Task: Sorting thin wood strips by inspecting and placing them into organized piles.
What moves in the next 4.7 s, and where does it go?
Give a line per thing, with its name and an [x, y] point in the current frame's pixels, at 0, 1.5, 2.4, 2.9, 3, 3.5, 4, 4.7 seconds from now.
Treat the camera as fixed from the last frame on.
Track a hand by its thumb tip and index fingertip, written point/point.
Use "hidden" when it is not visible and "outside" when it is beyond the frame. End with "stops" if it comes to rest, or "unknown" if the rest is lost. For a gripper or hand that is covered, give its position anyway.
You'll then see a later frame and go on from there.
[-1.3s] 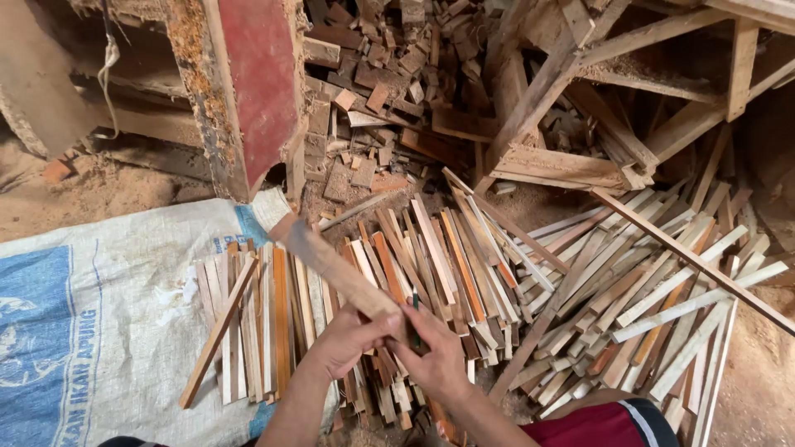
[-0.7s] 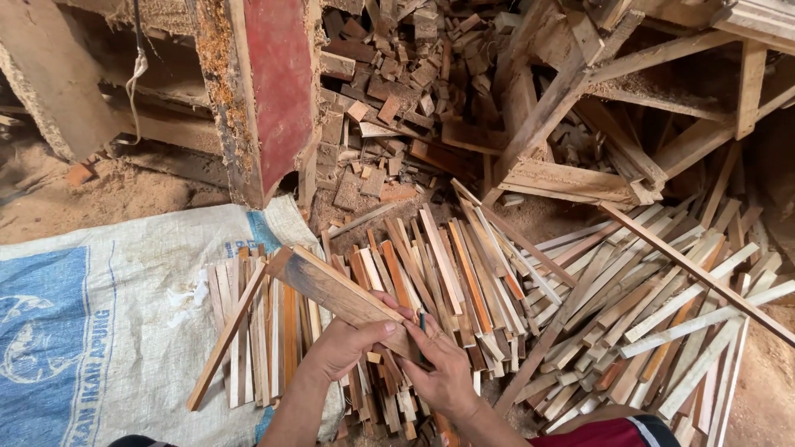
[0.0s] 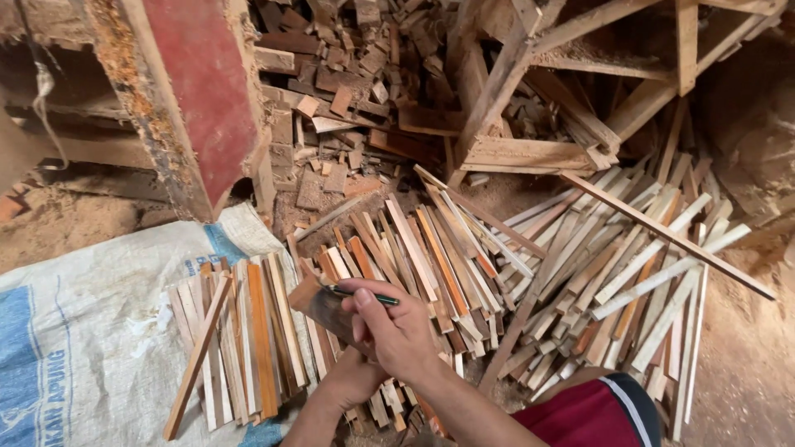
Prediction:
wide wooden template with end block: [342, 318] [331, 310] [222, 343] [335, 293] [359, 290] [382, 280] [363, 274] [325, 308]
dark green pen: [366, 296] [413, 337] [274, 342] hidden hidden hidden hidden [398, 316]
pale tan wood strip: [333, 286] [336, 290] [254, 331] hidden hidden hidden hidden hidden
pinkish-brown wood strip: hidden hidden hidden hidden [329, 300] [342, 280] [315, 288] [326, 290]
left hand: [402, 367]/[402, 361] [369, 333]/[367, 300] [227, 335]/[228, 335] [330, 299]/[343, 318] [347, 321]/[351, 333] [377, 319]/[369, 325] [348, 305]/[349, 289] [359, 323]/[357, 293]
right hand: [359, 301]/[343, 285] [395, 341]/[390, 328] [267, 347]/[258, 349] [348, 348]/[365, 318] [370, 336]/[391, 309] [389, 331]/[408, 312] [394, 335]/[404, 298] [381, 357]/[385, 321]

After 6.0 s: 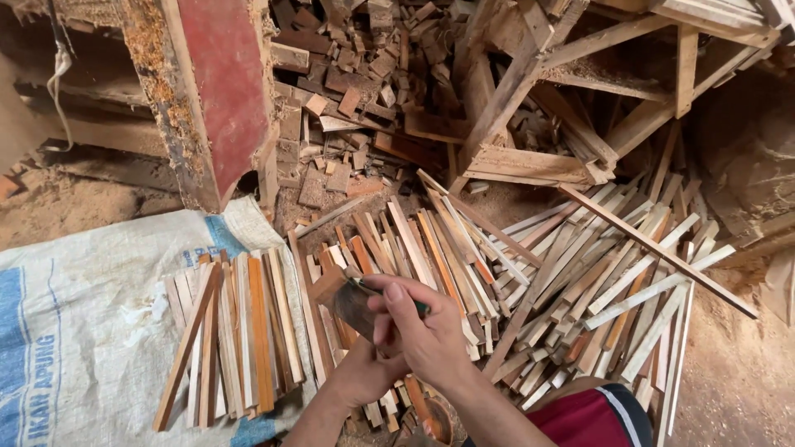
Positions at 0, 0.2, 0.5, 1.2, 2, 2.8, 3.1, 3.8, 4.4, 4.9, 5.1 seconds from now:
wide wooden template with end block: [358, 310] [350, 309] [348, 308] [339, 301] [351, 309] [349, 327] [255, 339] [285, 295] [369, 296] [383, 283] [381, 279]
dark green pen: [391, 296] [397, 306] [397, 299] [397, 306] [389, 284] [410, 343] hidden hidden hidden hidden hidden
pinkish-brown wood strip: [356, 279] [352, 280] [348, 277] [339, 275] [346, 269] [373, 324] [298, 329] [218, 331] stops
white wood strip: hidden hidden hidden hidden hidden hidden hidden hidden hidden [334, 269] [338, 286]
left hand: [423, 357]/[410, 354] [403, 351]/[403, 325] [407, 355]/[406, 327] [388, 330]/[392, 323] [413, 356]/[407, 356] [346, 312]/[339, 287] [256, 318]/[251, 317] [290, 298]/[292, 295] [340, 338]/[336, 345] [366, 303]/[361, 279] [353, 295]/[355, 268]
right hand: [391, 294]/[367, 282] [389, 303]/[368, 298] [388, 294]/[363, 290] [387, 308]/[369, 295] [379, 284]/[361, 272] [386, 345]/[384, 350] [303, 347]/[299, 353] [286, 375]/[311, 346] [383, 352]/[397, 328] [394, 340]/[406, 313] [400, 344]/[412, 309]

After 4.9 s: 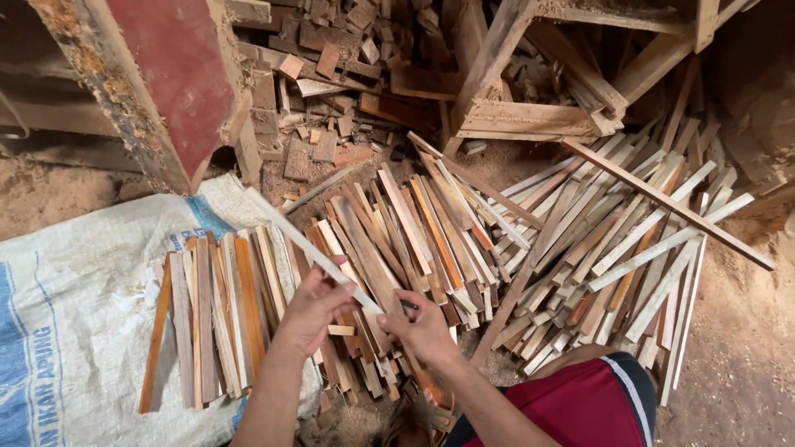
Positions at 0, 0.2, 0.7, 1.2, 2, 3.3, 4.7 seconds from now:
wide wooden template with end block: [370, 264] [367, 261] [320, 280] [313, 289] [311, 293] [322, 297] [266, 281]
dark green pen: hidden hidden [399, 295] [396, 298] [388, 303] [420, 317] hidden
white wood strip: [316, 253] [319, 271] [319, 271] [318, 272] [319, 273] [329, 277] hidden
left hand: [349, 287]/[345, 261] [333, 281]/[335, 252] [377, 318]/[379, 290] [359, 313]/[361, 284] [380, 320]/[379, 305] [354, 325]/[358, 276] [279, 286]/[279, 273]
right hand: [382, 323]/[396, 293] [388, 328]/[402, 290] [381, 330]/[381, 296] [379, 338]/[380, 300] [375, 302]/[353, 293] [403, 318]/[397, 300] [280, 366]/[300, 324]

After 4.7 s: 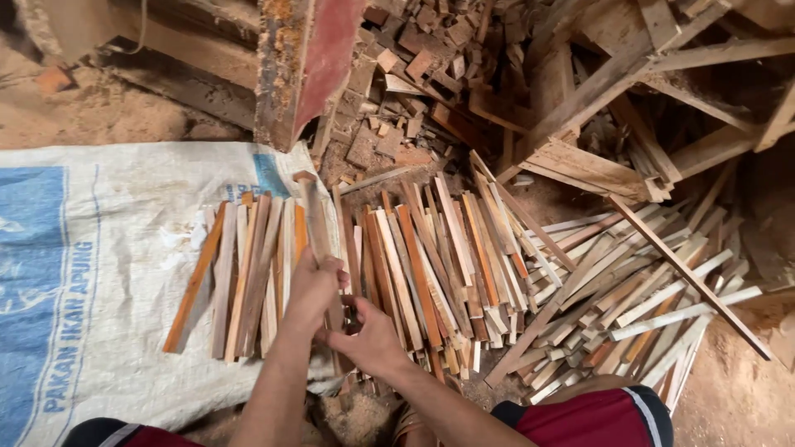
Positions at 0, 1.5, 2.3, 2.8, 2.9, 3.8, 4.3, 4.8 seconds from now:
wide wooden template with end block: [323, 255] [396, 269] [389, 268] [386, 270] [383, 271] [381, 272] [366, 264] [412, 276]
long pink wood strip: hidden [331, 237] [299, 254] [313, 265] stops
long light tan wood strip: hidden hidden [317, 235] [344, 271] [354, 272] [366, 240] [422, 231] [482, 226]
left hand: [334, 262]/[335, 250] [347, 326]/[350, 310] [296, 300]/[288, 298] [345, 313]/[348, 311] [357, 317]/[349, 305] [374, 305]/[367, 290] [371, 285]/[383, 280] [427, 287]/[412, 314]
right hand: [323, 337]/[342, 303] [392, 321]/[413, 307] [391, 323]/[410, 304] [390, 325]/[406, 307] [386, 328]/[402, 310] [382, 336]/[397, 311] [383, 338]/[388, 312] [441, 280]/[434, 279]

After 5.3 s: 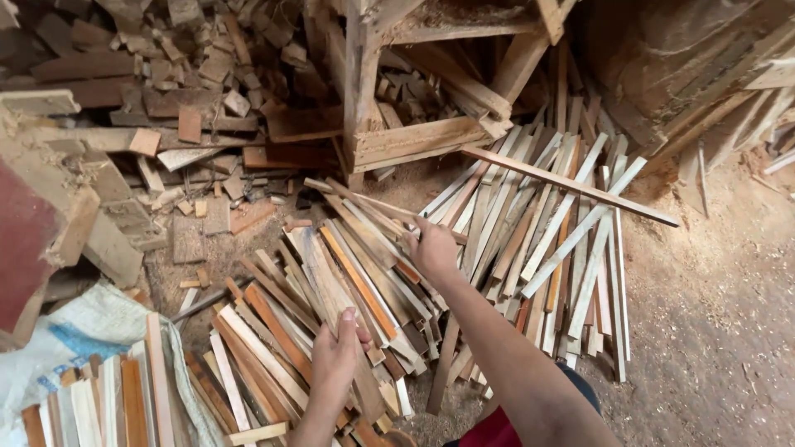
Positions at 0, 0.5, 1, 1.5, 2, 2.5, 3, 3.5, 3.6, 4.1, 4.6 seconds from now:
wide wooden template with end block: [338, 317] [292, 347] [275, 355] [291, 350] [289, 348] [315, 328] [284, 355] [279, 366] [280, 367] [280, 361] [284, 346]
dark green pen: hidden hidden hidden [348, 312] [344, 295] [345, 302] [347, 309] [348, 315] [347, 320] [343, 348] [337, 385]
long brown wood strip: hidden hidden [336, 296] [324, 292] [290, 257] [391, 205] stops
left hand: [351, 316]/[356, 321] [291, 334]/[299, 333] [278, 349]/[285, 344] [292, 346]/[300, 344] [293, 340]/[309, 340] [317, 321]/[330, 320] [283, 346]/[294, 345] [280, 356]/[294, 355] [279, 356]/[294, 356] [286, 352]/[295, 351] [269, 403]/[260, 411]
right hand: [407, 232]/[415, 215] [332, 331]/[336, 321] [330, 319]/[334, 312] [343, 321]/[359, 314] [343, 305]/[352, 308] [400, 236]/[400, 248] [349, 341]/[350, 336] [342, 332]/[353, 334] [349, 326]/[360, 336] [331, 367]/[343, 361] [312, 415]/[332, 383]

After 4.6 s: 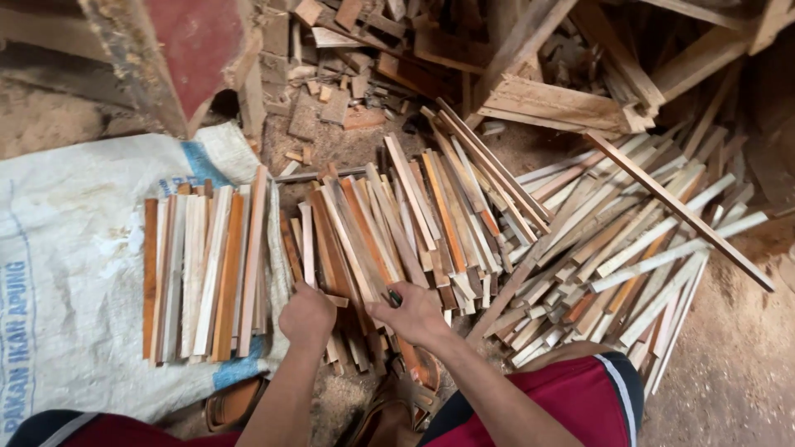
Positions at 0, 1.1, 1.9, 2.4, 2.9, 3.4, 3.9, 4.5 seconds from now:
wide wooden template with end block: [360, 246] [327, 275] [336, 256] [358, 236] [385, 220] [401, 208] [325, 265] [335, 259]
dark green pen: [393, 298] [362, 320] [368, 309] [385, 289] [412, 275] [433, 268] [367, 306] [373, 303]
pale yellow wood strip: [337, 300] [337, 300] [291, 303] [308, 308] [339, 299] [312, 279] hidden hidden
left hand: [319, 292]/[307, 296] [298, 290]/[286, 314] [333, 300]/[303, 311] [327, 300]/[310, 303] [382, 299]/[350, 303] [396, 274]/[391, 274] [273, 306]/[266, 307] [295, 311]/[290, 306]
right hand: [368, 311]/[386, 296] [337, 338]/[359, 317] [343, 319]/[360, 308] [357, 297]/[372, 298] [387, 287]/[398, 287] [405, 277]/[423, 264] [353, 320]/[368, 303] [357, 315]/[375, 297]

